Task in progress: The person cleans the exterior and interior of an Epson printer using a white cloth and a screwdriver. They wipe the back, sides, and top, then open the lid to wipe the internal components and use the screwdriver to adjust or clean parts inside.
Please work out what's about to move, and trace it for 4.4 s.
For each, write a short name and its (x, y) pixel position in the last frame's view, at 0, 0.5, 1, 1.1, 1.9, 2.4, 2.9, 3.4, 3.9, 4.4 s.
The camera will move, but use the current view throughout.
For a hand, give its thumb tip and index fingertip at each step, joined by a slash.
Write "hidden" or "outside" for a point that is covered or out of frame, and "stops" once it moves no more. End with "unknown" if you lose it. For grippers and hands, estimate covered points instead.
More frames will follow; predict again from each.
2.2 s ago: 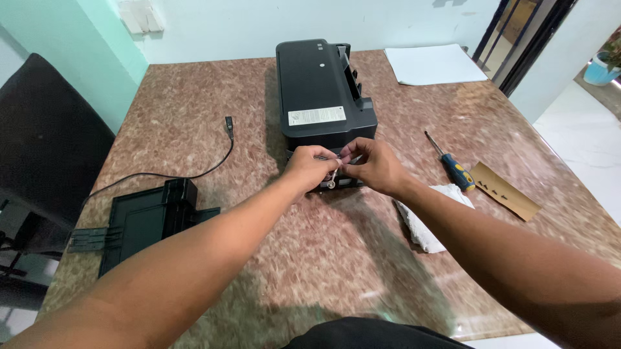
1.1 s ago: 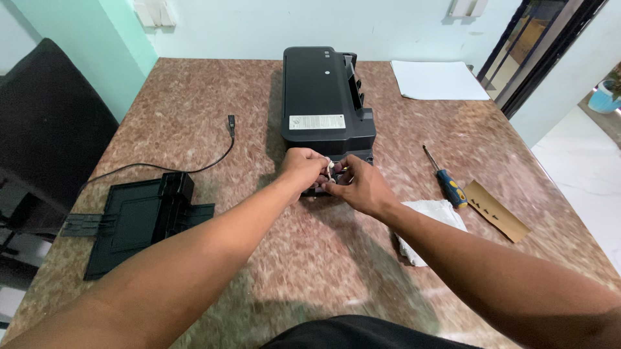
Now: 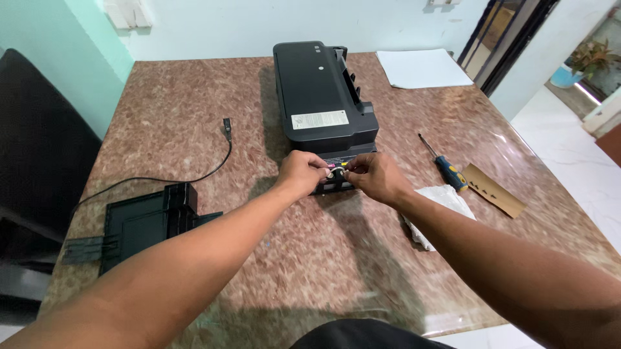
white double ink tank plug: (337, 170) (347, 169) (351, 172) (352, 172) (355, 173) (356, 178) (356, 178) (354, 174) stops
left hand: (328, 171)/(326, 167) (338, 172)/(335, 166) (339, 172)/(339, 168) (342, 173)/(341, 169) (344, 174)/(342, 170) (337, 172)/(343, 171) (338, 179)/(342, 179) (339, 176)/(341, 175) (338, 181)/(343, 178) (338, 182)/(341, 182)
right hand: (347, 174)/(351, 171) (361, 177)/(361, 168) (367, 175)/(366, 167) (368, 176)/(368, 167) (373, 177)/(370, 169) (370, 186)/(369, 179) (367, 188)/(367, 180) (367, 179)/(367, 170) (356, 173)/(356, 166) (358, 181)/(350, 173)

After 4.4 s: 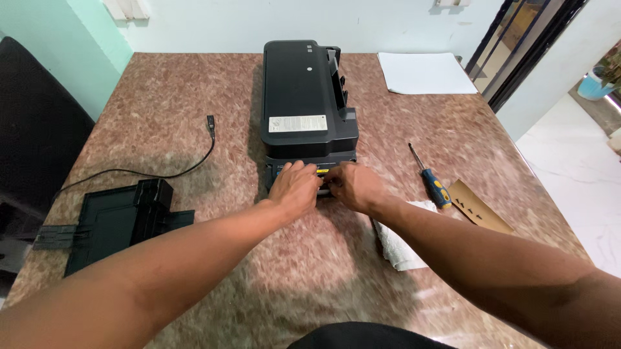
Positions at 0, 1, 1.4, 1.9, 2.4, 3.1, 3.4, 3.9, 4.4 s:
right hand: (334, 188)/(328, 179) (340, 189)/(343, 179) (339, 195)/(340, 186) (340, 193)/(346, 190) (338, 190)/(336, 178) (332, 192)/(329, 182) (334, 193)/(329, 182) (338, 197)/(348, 194) (334, 191)/(338, 189)

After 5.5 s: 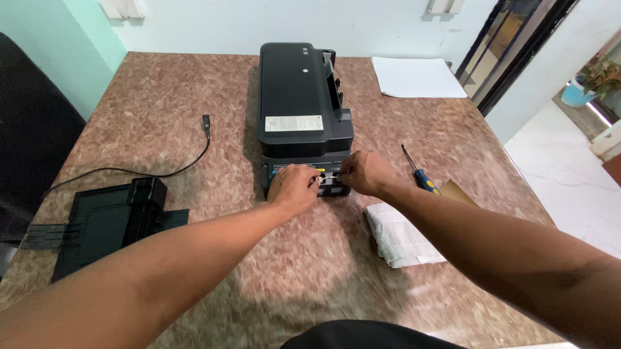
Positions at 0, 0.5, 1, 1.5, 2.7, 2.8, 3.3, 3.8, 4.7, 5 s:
left hand: (318, 183)/(319, 176) (329, 184)/(332, 180) (328, 186)/(332, 183) (329, 185)/(335, 179) (322, 181)/(316, 179) (322, 181)/(316, 180) (315, 183)/(311, 180) (316, 184)/(314, 183) stops

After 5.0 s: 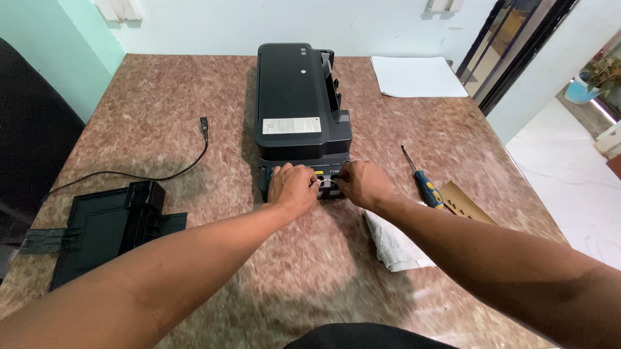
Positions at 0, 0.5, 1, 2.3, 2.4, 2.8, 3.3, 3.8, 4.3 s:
left hand: (316, 187)/(313, 186) (318, 182)/(312, 185) (304, 180)/(303, 177) (288, 183)/(278, 176) (289, 182)/(285, 174) (315, 191)/(317, 187) (309, 191)/(313, 188) (310, 194)/(312, 190) (315, 185)/(312, 186)
right hand: (340, 183)/(342, 177) (337, 183)/(342, 178) (340, 184)/(342, 181) (341, 184)/(344, 180) (341, 184)/(343, 180) (340, 186)/(342, 178) (328, 199)/(322, 187) (328, 198)/(321, 188) (338, 186)/(341, 179)

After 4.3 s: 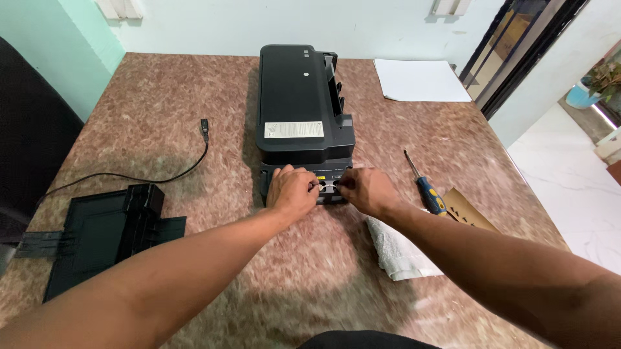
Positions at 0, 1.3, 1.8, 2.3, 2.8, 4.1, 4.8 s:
white cloth: (403, 251) (358, 214) (357, 231) (333, 222) (336, 206) (304, 160) (303, 165)
blue and yellow screwdriver: (424, 184) (424, 184) (424, 184) (424, 184) (424, 180) (354, 196) (343, 192)
left hand: (318, 188)/(315, 188) (337, 177)/(355, 187) (350, 185)/(354, 203) (329, 184)/(336, 190) (325, 173)/(342, 179) (276, 129)/(290, 130) (279, 135)/(295, 139)
right hand: (342, 189)/(344, 182) (358, 169)/(363, 172) (349, 168)/(354, 190) (399, 181)/(420, 168) (415, 184)/(428, 177) (353, 180)/(343, 195) (351, 172)/(337, 193)

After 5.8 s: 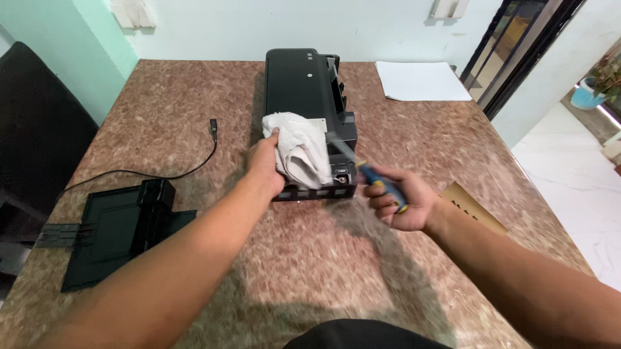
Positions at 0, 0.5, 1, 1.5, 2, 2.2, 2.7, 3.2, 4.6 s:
white cloth: (300, 150) (311, 169) (315, 195) (317, 198) (317, 199) (318, 201) (335, 213) (346, 203) (328, 182)
blue and yellow screwdriver: (369, 174) (429, 172) (419, 178) (428, 182) stops
brown cardboard piece holding screws: (473, 208) (473, 208) (473, 208) (471, 211) (472, 210) (465, 202) (459, 199) stops
left hand: (278, 130)/(287, 132) (298, 147)/(306, 150) (305, 171)/(314, 174) (307, 175)/(315, 178) (306, 175)/(315, 179) (306, 179)/(315, 182) (325, 188)/(332, 189) (302, 190)/(309, 187) (269, 203)/(274, 168)
right hand: (376, 166)/(362, 180) (423, 178)/(434, 178) (427, 174)/(441, 163) (449, 201)/(471, 179) (452, 196)/(464, 189) (445, 188)/(461, 181) (367, 185)/(372, 172) (346, 193)/(351, 169) (320, 198)/(305, 174)

